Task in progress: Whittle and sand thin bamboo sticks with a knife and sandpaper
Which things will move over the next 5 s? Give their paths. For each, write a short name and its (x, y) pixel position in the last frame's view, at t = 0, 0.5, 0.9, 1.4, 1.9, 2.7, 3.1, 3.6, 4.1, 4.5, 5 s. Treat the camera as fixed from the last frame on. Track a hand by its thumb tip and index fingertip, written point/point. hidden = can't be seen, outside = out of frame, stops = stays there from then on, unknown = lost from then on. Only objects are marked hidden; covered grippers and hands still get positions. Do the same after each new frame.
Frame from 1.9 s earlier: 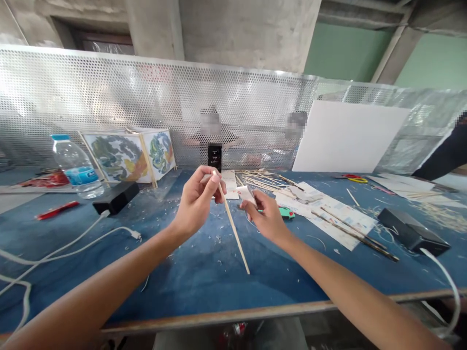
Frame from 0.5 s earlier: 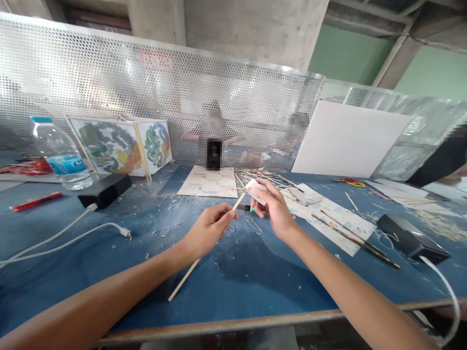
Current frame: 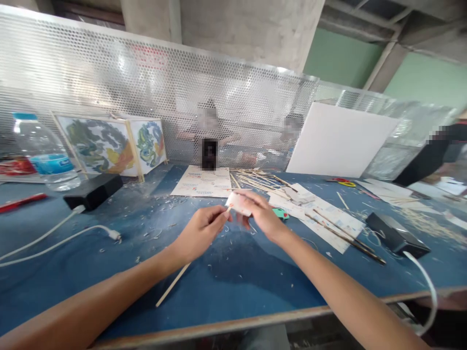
thin bamboo stick: (196, 253) (219, 212) (220, 218) (220, 220) (224, 219) (222, 219) (221, 220) (228, 212) (227, 211) (229, 210) (225, 209)
small folded white sandpaper piece: (239, 203) (254, 188) (245, 203) (248, 197) (248, 196) (260, 189) (247, 201) (262, 187) (250, 197) (235, 210) (236, 202)
left hand: (229, 213)/(229, 226) (226, 213)/(226, 215) (232, 213)/(226, 227) (231, 213)/(228, 230) (232, 213)/(231, 229) (231, 218)/(231, 231) (231, 218)/(232, 230) (228, 217)/(227, 229) (229, 213)/(228, 227) stops
right hand: (236, 198)/(230, 194) (246, 186)/(245, 190) (237, 200)/(237, 207) (241, 195)/(241, 206) (245, 190)/(245, 201) (258, 179)/(256, 188) (244, 192)/(244, 203) (260, 180)/(259, 190) (244, 190)/(242, 202) (234, 202)/(235, 215) (233, 199)/(233, 213)

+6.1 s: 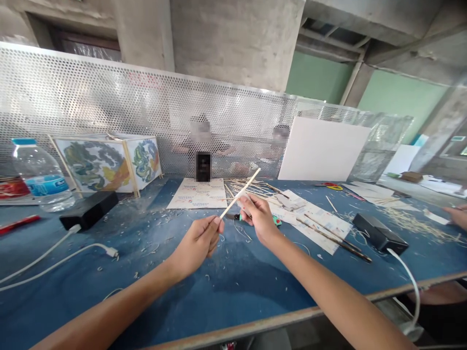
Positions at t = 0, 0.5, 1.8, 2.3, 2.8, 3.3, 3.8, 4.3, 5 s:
thin bamboo stick: (223, 215) (221, 218) outside outside outside (213, 253) (219, 259) (207, 240) (205, 237)
small folded white sandpaper piece: (242, 199) (258, 189) (232, 207) stops
green utility knife: (257, 219) (257, 219) (257, 219) (257, 219) (257, 219) (248, 218) (233, 218) (232, 219) (233, 215)
left hand: (224, 216)/(221, 234) (222, 217)/(218, 233) (185, 326)/(210, 297) outside/(265, 342) outside (222, 216)/(221, 217) (228, 227)/(227, 227) (221, 219)/(221, 225) (220, 215)/(216, 226)
right hand: (242, 195)/(240, 204) (258, 187)/(256, 193) unknown

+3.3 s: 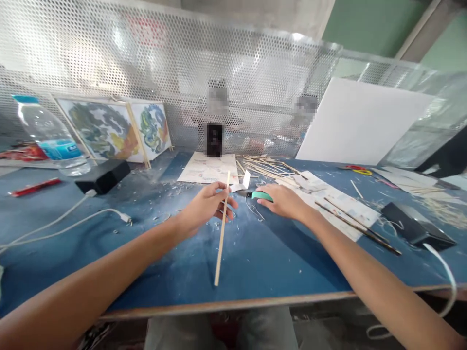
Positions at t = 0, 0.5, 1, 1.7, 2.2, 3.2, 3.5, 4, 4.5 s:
thin bamboo stick: (223, 228) (229, 235) (217, 216) (215, 212) (220, 207) (231, 187) (236, 188) (230, 201) (232, 196)
green utility knife: (261, 196) (247, 195) (246, 196) (249, 191) (261, 195) (271, 202) stops
small printed sandpaper strip: (309, 183) (309, 183) (309, 183) (309, 183) (309, 183) (309, 183) (310, 176) (245, 189) (231, 188)
left hand: (233, 192)/(233, 193) (240, 204)/(239, 203) (233, 195)/(233, 201) (232, 190)/(227, 202) (232, 191)/(235, 184) (239, 200)/(235, 199) (242, 205)/(239, 205) (235, 201)/(234, 202) (236, 201)/(236, 204)
right hand: (259, 201)/(256, 193) (251, 204)/(241, 188) (247, 205)/(237, 189) (252, 198)/(241, 181) (262, 190)/(256, 179) (304, 189)/(307, 185) (310, 180)/(311, 179) (263, 186)/(260, 183) (246, 196)/(236, 177)

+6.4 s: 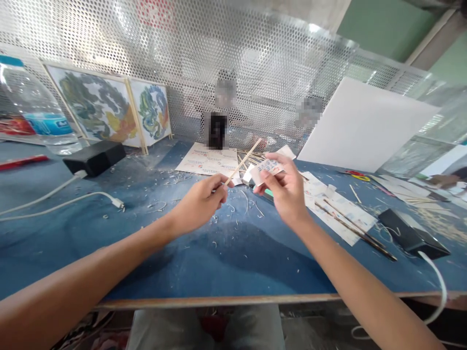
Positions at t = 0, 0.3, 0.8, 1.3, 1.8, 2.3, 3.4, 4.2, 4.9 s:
thin bamboo stick: (228, 181) (237, 182) (237, 163) (249, 190) (247, 192) (236, 218) (222, 222) (225, 218) (226, 216)
small printed sandpaper strip: (266, 170) (255, 176) (245, 187) (255, 177) (256, 176) (247, 192) (230, 193) (226, 189) (224, 189)
left hand: (229, 187)/(234, 190) (245, 190)/(243, 196) (237, 186)/(228, 198) (246, 201)/(251, 210) (246, 201)/(245, 218) (245, 214)/(243, 202) (229, 216)/(233, 188) (227, 209)/(229, 185) (218, 198)/(225, 187)
right hand: (263, 171)/(267, 157) (247, 181)/(254, 168) (240, 193)/(239, 188) (254, 177)/(258, 191) (260, 172)/(263, 191) (243, 188)/(246, 189) (231, 199)/(230, 200) (230, 195)/(228, 195) (226, 192)/(226, 194)

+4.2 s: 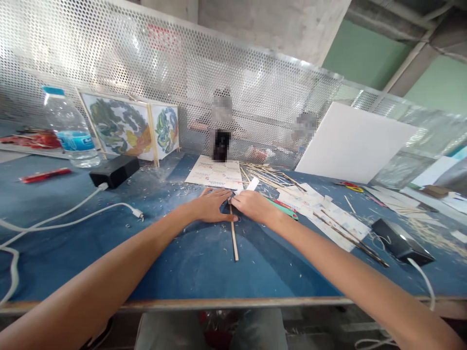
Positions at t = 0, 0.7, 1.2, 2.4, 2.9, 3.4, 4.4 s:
small printed sandpaper strip: (233, 199) (231, 200) (232, 211) hidden hidden hidden (236, 234)
left hand: (235, 218)/(235, 196) (226, 208)/(231, 198) unknown
right hand: (237, 205)/(235, 205) (234, 203)/(233, 204) (236, 219)/(237, 223) (233, 199)/(234, 202) (233, 199)/(231, 201) (232, 206)/(233, 208) (244, 246)/(244, 249)

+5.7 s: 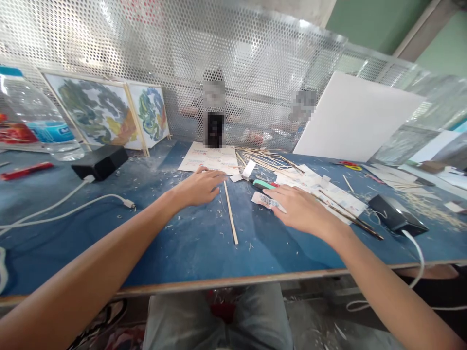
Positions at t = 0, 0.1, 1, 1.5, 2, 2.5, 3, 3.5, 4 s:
small printed sandpaper strip: (267, 202) (266, 202) (308, 188) hidden hidden hidden hidden hidden hidden
larger sandpaper sheet with blue lettering: (287, 181) (287, 181) (287, 181) (300, 165) (242, 182) (239, 186) (240, 186) (238, 187) (242, 181)
left hand: (219, 188)/(231, 181) (220, 193)/(233, 195) (226, 194)/(229, 201) (231, 191)/(241, 182) (242, 198)/(244, 175) (247, 188)/(245, 184) (244, 182)/(249, 179) (242, 176)/(246, 178) (242, 177)/(239, 193)
right hand: (275, 205)/(263, 194) (277, 207)/(263, 196) (304, 194)/(300, 183) (305, 171)/(305, 175) (252, 183)/(245, 188) (243, 200)/(239, 184) (244, 194)/(244, 192) (242, 203)/(246, 208) (240, 199)/(243, 204)

